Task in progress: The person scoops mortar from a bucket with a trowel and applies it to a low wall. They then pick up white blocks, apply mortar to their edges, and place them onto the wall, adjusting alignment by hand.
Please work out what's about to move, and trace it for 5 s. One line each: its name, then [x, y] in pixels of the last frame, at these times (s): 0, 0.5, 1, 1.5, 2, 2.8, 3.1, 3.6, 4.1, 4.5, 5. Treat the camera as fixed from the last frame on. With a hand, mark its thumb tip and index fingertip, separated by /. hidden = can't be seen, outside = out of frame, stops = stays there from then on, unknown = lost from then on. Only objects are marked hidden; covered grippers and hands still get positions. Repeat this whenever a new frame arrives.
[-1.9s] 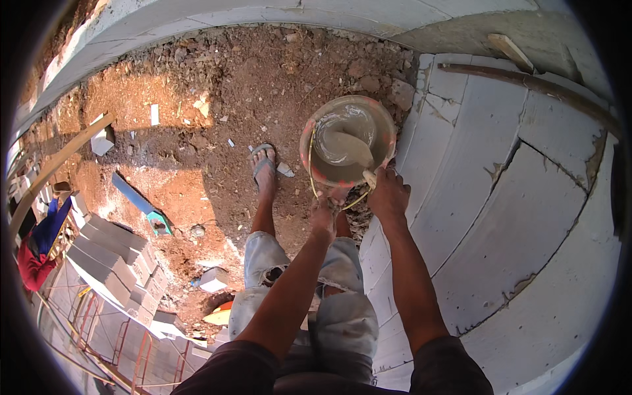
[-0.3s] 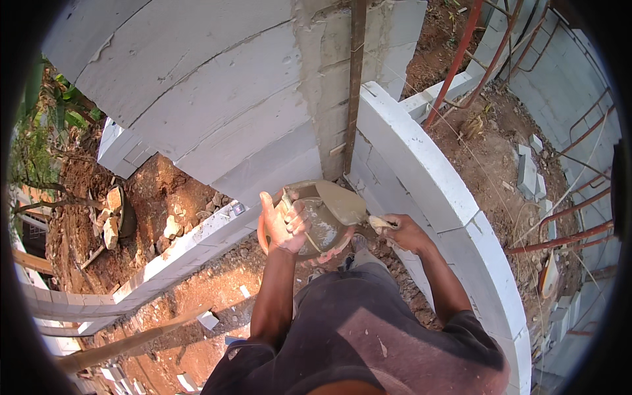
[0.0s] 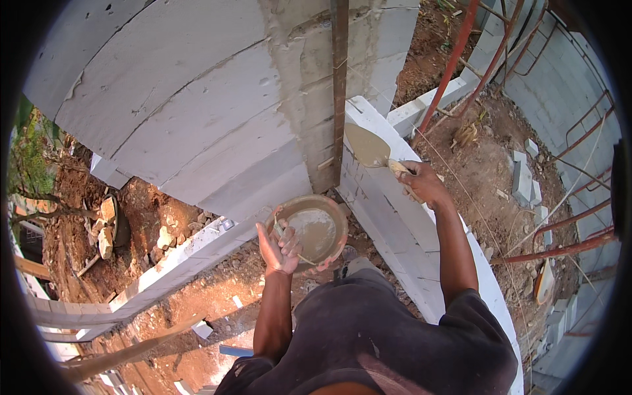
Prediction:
orange mortar bucket: [310, 231] [309, 258] [292, 281] [290, 272] [311, 243] [355, 203] [338, 220] [308, 256] [297, 269] [327, 281] [384, 263]
wooden-handled trowel: [375, 152] [379, 112] [381, 113] [369, 136] [324, 245] [402, 146] [425, 168] [406, 140] [349, 247] [346, 260] [426, 213]
left hand: [256, 222]/[284, 218] [278, 253]/[286, 246] [264, 274]/[278, 275] [264, 261]/[281, 265] [270, 229]/[309, 237] [290, 177]/[341, 172] [295, 200]/[330, 203] [275, 238]/[301, 242] [268, 243]/[301, 252] [275, 253]/[329, 254] [310, 238]/[365, 230]
right hand: [398, 176]/[396, 170] [392, 132]/[397, 124] [391, 138]/[397, 126] [391, 176]/[396, 158] [335, 256]/[335, 247] [421, 175]/[423, 165] [440, 202]/[447, 187] [422, 174]/[428, 160] [382, 274]/[381, 254] [362, 280]/[363, 267] [450, 246]/[451, 232]

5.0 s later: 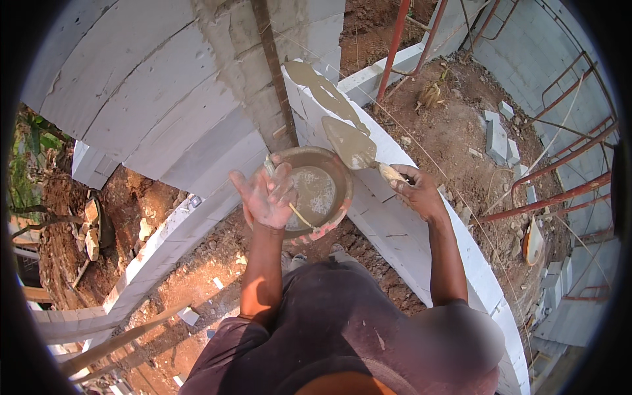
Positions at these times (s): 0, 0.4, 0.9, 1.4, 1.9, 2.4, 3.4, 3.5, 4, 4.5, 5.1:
orange mortar bucket: [304, 195] [316, 202] [303, 229] [305, 228] [337, 226] [350, 228] [343, 304] [351, 309] [389, 292] [389, 295] [408, 315]
wooden-handled trowel: [357, 150] [397, 152] [388, 119] [363, 194] [352, 219] [425, 186] [357, 275] [367, 278] [443, 225] [472, 233] [390, 284]
left hand: [228, 173]/[276, 159] [262, 185]/[298, 180] [281, 205]/[308, 206] [280, 204]/[310, 205] [281, 195]/[327, 195] [290, 203]/[330, 204] [314, 267]/[354, 277] [317, 268]/[357, 277] [331, 267]/[378, 264] [347, 267]/[380, 268] [362, 303]/[404, 298]
right hand: [391, 181]/[391, 168] [418, 186]/[421, 171] [408, 159]/[413, 143] [398, 218]/[397, 198] [375, 239]/[372, 227] [446, 220]/[450, 202] [364, 290]/[364, 280] [383, 294]/[380, 280] [463, 261]/[464, 245] [476, 268]/[484, 252] [404, 297]/[401, 288]

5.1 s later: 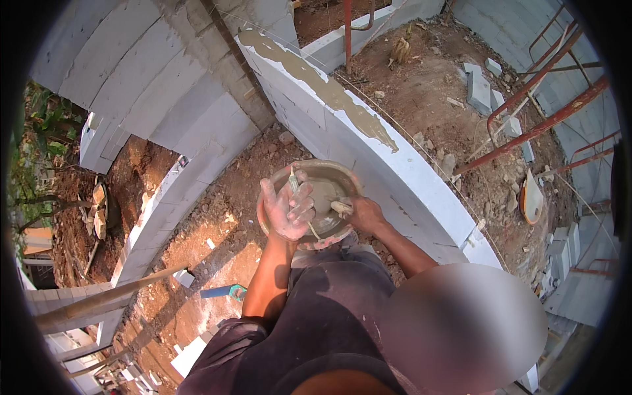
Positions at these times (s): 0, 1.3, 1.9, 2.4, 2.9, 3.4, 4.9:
orange mortar bucket: [313, 203] [333, 213] [331, 214] [337, 214] [342, 219] [330, 245] [380, 248]
wooden-handled trowel: [330, 200] [389, 114] [352, 207] [363, 201] [455, 204] [436, 172] [482, 233]
left hand: [258, 179]/[300, 178] [281, 188]/[313, 187] [282, 190]/[318, 193] [277, 186]/[313, 186] [293, 194]/[321, 194] [286, 216]/[316, 224] [332, 222]/[365, 219]
right hand: [347, 216]/[344, 206] [404, 158]/[408, 145] [373, 234]/[373, 220] [399, 228]/[396, 214] [467, 250]/[474, 231] [445, 217]/[453, 201] [484, 275]/[491, 262]

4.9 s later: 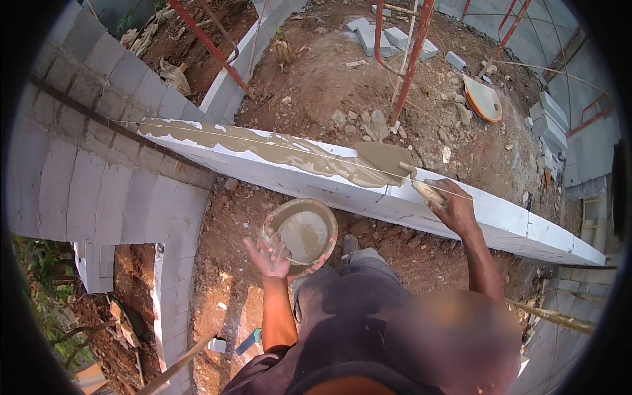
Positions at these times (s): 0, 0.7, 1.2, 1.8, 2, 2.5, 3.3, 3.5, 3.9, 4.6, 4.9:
orange mortar bucket: [301, 237] [308, 276] [336, 295] [381, 265] [402, 275] [409, 310] [432, 315] [427, 304] [410, 311] [397, 333] [409, 352]
wooden-handled trowel: [393, 163] [323, 252] [353, 250] [411, 172] [415, 162] [429, 264] [447, 239] [455, 192] [481, 193] [443, 204] [423, 294]
left hand: [242, 237]/[271, 220] [253, 271]/[290, 255] [254, 271]/[301, 258] [324, 284]/[350, 255] [342, 300]/[369, 274] [377, 305]/[407, 287] [388, 316]/[424, 296] [386, 304]/[418, 289] [383, 298]/[411, 290] [378, 320]/[407, 312] [408, 341]/[441, 321]
right hand: [427, 203]/[428, 185] [345, 267]/[344, 254] [393, 270]/[385, 257] [439, 197]/[439, 183] [442, 188]/[442, 176] [460, 263]/[454, 254] [482, 252]/[474, 240] [481, 213]/[479, 196] [502, 221]/[504, 203] [472, 231]/[471, 216] [434, 292]/[430, 282]

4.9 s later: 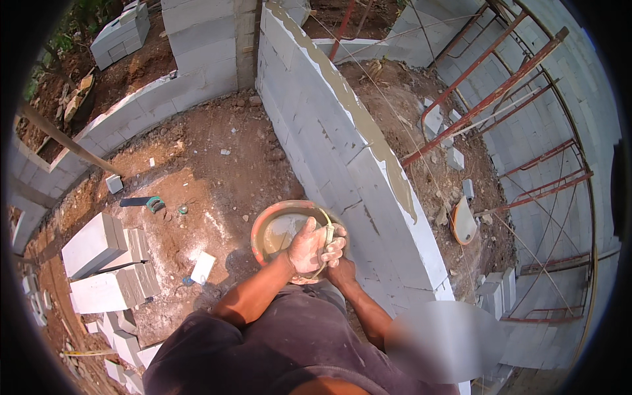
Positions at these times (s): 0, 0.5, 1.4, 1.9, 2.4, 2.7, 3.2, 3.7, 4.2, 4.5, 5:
orange mortar bucket: [294, 240] [348, 245] [359, 274] [377, 284] [396, 293] [392, 291] [367, 295] [357, 306] [387, 332] [402, 330] [405, 334]
wooden-handled trowel: [318, 261] [339, 235] [401, 208] [335, 248] [342, 259] [408, 254] [445, 277] [404, 267] [352, 299] [407, 289] [444, 304]
left hand: [309, 216]/[343, 234] [315, 206]/[353, 216] [321, 236]/[349, 246] [350, 253]/[373, 261] [374, 262]/[394, 267] [373, 263]/[390, 263] [359, 267]/[376, 279] [354, 281]/[374, 295] [388, 307]/[410, 312] [388, 308]/[410, 309] [393, 310]/[408, 312]
right hand: [328, 266]/[331, 257] [380, 275]/[378, 262] [435, 256]/[435, 252] [386, 287]/[386, 279] [401, 303]/[396, 293] [440, 303]/[444, 291] [451, 313]/[460, 303] [422, 314]/[429, 301] [384, 333]/[382, 322] [434, 338]/[434, 326] [456, 342]/[460, 334]

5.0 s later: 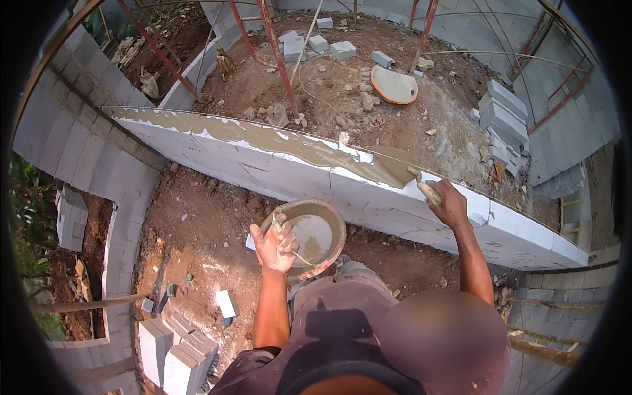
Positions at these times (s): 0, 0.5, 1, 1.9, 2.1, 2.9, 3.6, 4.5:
orange mortar bucket: [306, 238] [311, 243] [326, 238] [333, 244] [323, 250] [288, 271] [262, 277] [258, 279]
wooden-handled trowel: [403, 168] [345, 154] [321, 249] [439, 187] [451, 183] [345, 222] [264, 279] [264, 279]
left hand: [249, 225]/[282, 214] [256, 234]/[288, 223] [277, 233]/[316, 209] [294, 231]/[322, 226] [295, 234]/[320, 237] [269, 252]/[288, 255] [258, 261]/[267, 271] [279, 340]/[284, 338]
right hand: [426, 198]/[425, 186] [385, 185]/[383, 171] [350, 252]/[350, 246] [465, 220]/[465, 205] [469, 217]/[469, 200] [357, 247]/[347, 234] [380, 257]/[381, 249] [277, 243]/[277, 241]

